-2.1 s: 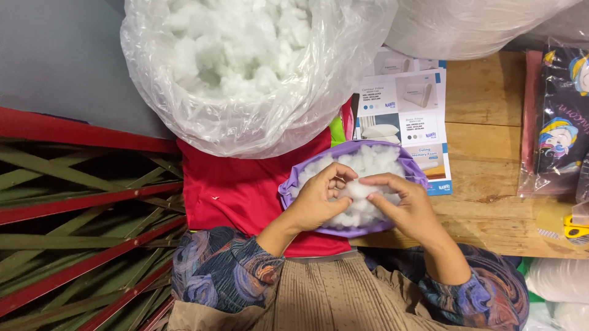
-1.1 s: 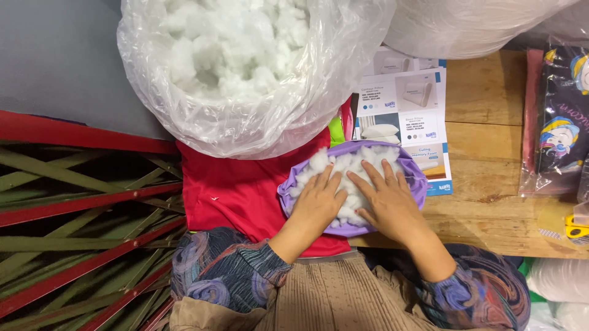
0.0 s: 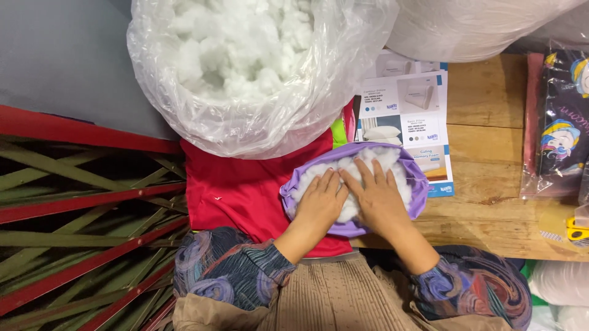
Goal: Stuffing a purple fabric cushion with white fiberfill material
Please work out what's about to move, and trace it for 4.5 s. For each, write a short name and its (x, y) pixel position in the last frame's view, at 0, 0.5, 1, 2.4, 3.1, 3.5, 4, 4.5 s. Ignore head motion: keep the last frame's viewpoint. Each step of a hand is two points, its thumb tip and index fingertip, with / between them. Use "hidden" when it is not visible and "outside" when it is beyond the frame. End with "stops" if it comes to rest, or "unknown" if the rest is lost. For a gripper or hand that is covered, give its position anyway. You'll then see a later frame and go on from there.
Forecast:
left hand: (341, 194)/(345, 182) (331, 222)/(341, 175) (292, 214)/(297, 194) (333, 206)/(341, 177) (283, 174)/(284, 166) (292, 186)/(297, 180) (303, 175)/(299, 168) (340, 201)/(345, 169)
right hand: (362, 214)/(343, 171) (371, 213)/(353, 164) (313, 228)/(305, 204) (346, 200)/(345, 171) (334, 204)/(330, 177) (317, 211)/(307, 193) (331, 224)/(316, 203) (362, 194)/(357, 172)

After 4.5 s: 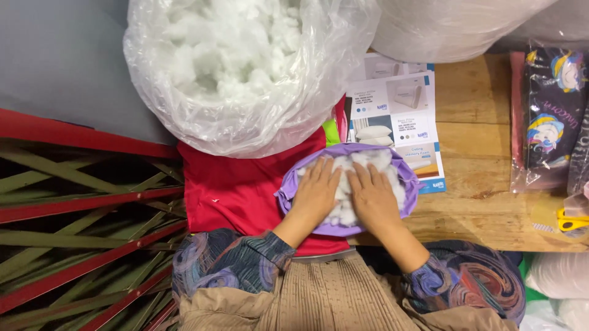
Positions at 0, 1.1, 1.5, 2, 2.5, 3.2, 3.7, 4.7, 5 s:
wispy white fiberfill tuft: hidden hidden hidden hidden hidden (251, 77) (243, 57) (296, 137) (348, 170)
left hand: (334, 201)/(337, 169) (365, 215)/(369, 187) (330, 214)/(336, 178) (345, 223)/(346, 184) (309, 161)/(303, 134) (250, 95)/(238, 68) (235, 86)/(227, 57) (292, 149)/(291, 135) (332, 189)/(336, 157)
right hand: (354, 193)/(349, 171) (421, 172)/(422, 162) (359, 205)/(354, 169) (350, 214)/(347, 175) (327, 182)/(319, 150) (258, 85)/(249, 66) (269, 53)/(257, 38) (297, 146)/(298, 137) (358, 194)/(354, 152)

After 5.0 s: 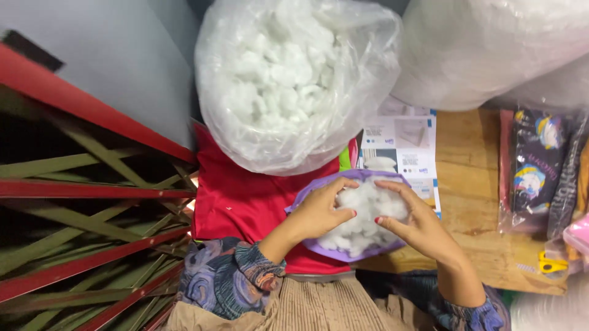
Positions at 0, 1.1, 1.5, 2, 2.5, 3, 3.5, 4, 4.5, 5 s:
wispy white fiberfill tuft: (366, 199) (357, 213) (359, 208) (360, 208) (362, 204) (369, 211) hidden hidden hidden hidden
left hand: (350, 214)/(355, 186) (348, 223)/(348, 216) (348, 205)/(347, 211) (353, 207)/(353, 209) (347, 199)/(347, 203) (355, 220)/(355, 202) (342, 218)/(346, 213) (333, 241)/(336, 220) (340, 226)/(345, 197) (336, 240)/(341, 200)
right hand: (374, 222)/(373, 183) (365, 222)/(364, 208) (368, 222)/(366, 200) (363, 220)/(365, 200) (376, 217)/(380, 197) (394, 220)/(386, 207) (357, 244)/(347, 205) (387, 240)/(378, 206) (348, 241)/(347, 200) (360, 235)/(354, 197)

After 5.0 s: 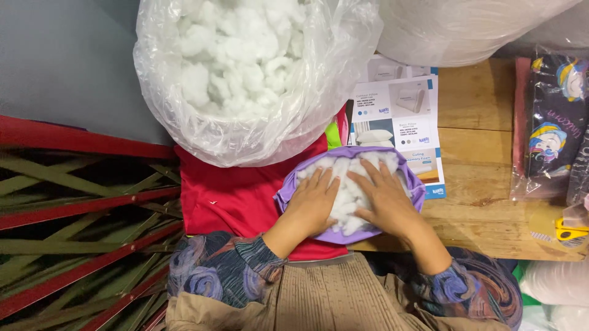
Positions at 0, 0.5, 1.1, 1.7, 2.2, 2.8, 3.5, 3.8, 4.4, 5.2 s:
tiny white fiberfill wisp: hidden hidden (248, 113) (332, 175) hidden hidden hidden hidden hidden hidden
large handful of white fiberfill: hidden hidden hidden hidden hidden hidden (241, 52) (224, 81) (319, 168) (354, 193)
left hand: (333, 221)/(335, 179) (344, 223)/(347, 190) (244, 120)/(247, 109) (316, 173)/(320, 154) (240, 122)/(204, 83) (252, 125)/(221, 78) (247, 112)/(222, 81) (218, 91)/(232, 85) (315, 154)/(312, 152) (344, 210)/(338, 179)
right hand: (357, 214)/(349, 174) (363, 219)/(349, 180) (237, 125)/(221, 100) (360, 196)/(364, 166) (250, 114)/(237, 75) (239, 96)/(233, 89) (242, 62)/(245, 13) (241, 109)/(233, 96) (328, 208)/(313, 190) (373, 221)/(355, 200)

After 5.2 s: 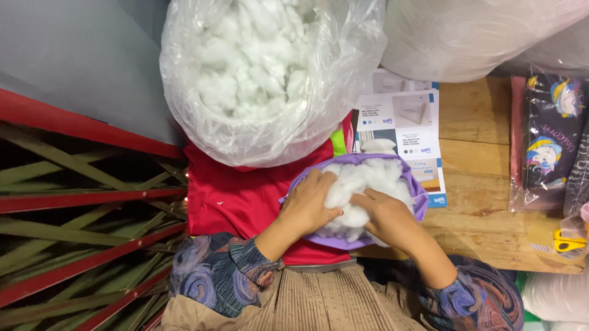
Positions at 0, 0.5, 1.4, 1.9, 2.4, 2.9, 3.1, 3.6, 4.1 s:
large handful of white fiberfill: (350, 195) (358, 205) (346, 206) (363, 206) (366, 203) (359, 213) (367, 206) (352, 206) (362, 206)
left hand: (339, 210)/(334, 180) (329, 196)/(334, 186) (340, 203)/(338, 194) (320, 198)/(323, 185) (323, 198)/(330, 184) (337, 211)/(341, 189) (327, 207)/(331, 186) (318, 195)/(327, 156) (354, 227)/(348, 185)
right hand: (368, 223)/(351, 202) (383, 223)/(367, 205) (356, 219)/(352, 187) (395, 212)/(387, 189) (390, 204)/(391, 174) (373, 213)/(365, 193) (389, 199)/(388, 180) (371, 202)/(369, 183) (364, 200)/(363, 178)

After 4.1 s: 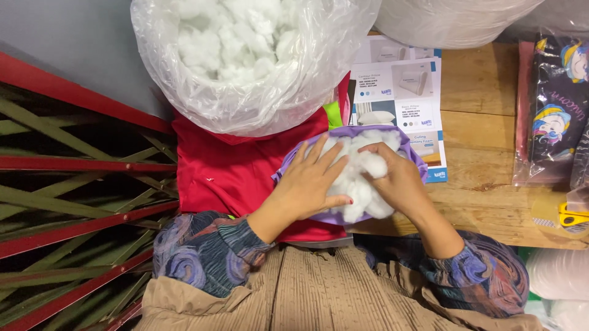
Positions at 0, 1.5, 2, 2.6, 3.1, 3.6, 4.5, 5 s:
large handful of white fiberfill: (359, 179) (339, 183) (347, 182) hidden hidden hidden hidden hidden
left hand: (350, 201)/(345, 158) (318, 194)/(316, 176) (312, 193)/(309, 185) (317, 187)/(326, 173) (296, 183)/(301, 184) (340, 195)/(337, 178) (352, 195)/(347, 171) (344, 211)/(348, 176)
right hand: (361, 173)/(361, 150) (356, 179)/(333, 164) (383, 175)/(369, 155) (342, 215)/(334, 176) (371, 187)/(359, 169) (362, 196)/(350, 170) (374, 215)/(372, 170) (384, 195)/(367, 172)

